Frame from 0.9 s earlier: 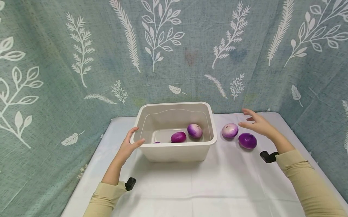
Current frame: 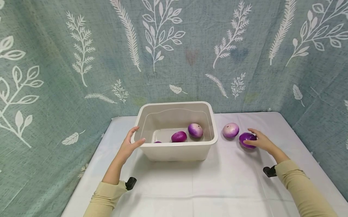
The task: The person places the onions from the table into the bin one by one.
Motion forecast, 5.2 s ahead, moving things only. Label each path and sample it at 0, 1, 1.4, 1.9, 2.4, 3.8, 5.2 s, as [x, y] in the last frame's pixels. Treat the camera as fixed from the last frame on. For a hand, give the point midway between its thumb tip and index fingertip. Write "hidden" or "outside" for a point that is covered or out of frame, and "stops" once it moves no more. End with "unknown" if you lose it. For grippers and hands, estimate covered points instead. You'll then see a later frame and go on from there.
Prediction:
dark purple onion: [248, 140] [248, 139] [248, 138] [249, 131] hidden [227, 103] [192, 107]

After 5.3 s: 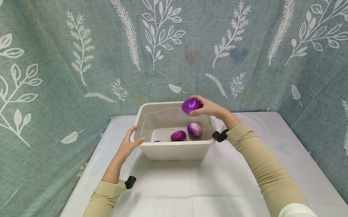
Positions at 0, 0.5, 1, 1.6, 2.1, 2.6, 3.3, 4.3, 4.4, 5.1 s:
pale purple and white onion: [226, 129] [226, 129] [226, 129] [226, 129] [226, 129] [226, 129] [230, 130] [231, 129] [231, 127] [234, 118]
right hand: [184, 106] [183, 107] [188, 105] [214, 103] [224, 112] [226, 121] [223, 127] [224, 126] [225, 125] [228, 115]

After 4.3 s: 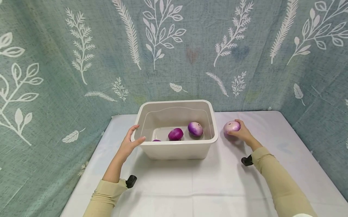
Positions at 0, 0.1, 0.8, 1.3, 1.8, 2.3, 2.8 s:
pale purple and white onion: [232, 128] [232, 127] [235, 118] [233, 110] [224, 101] [208, 98] [196, 99]
right hand: [225, 126] [226, 125] [229, 114] [226, 106] [216, 98] [201, 95] [188, 96]

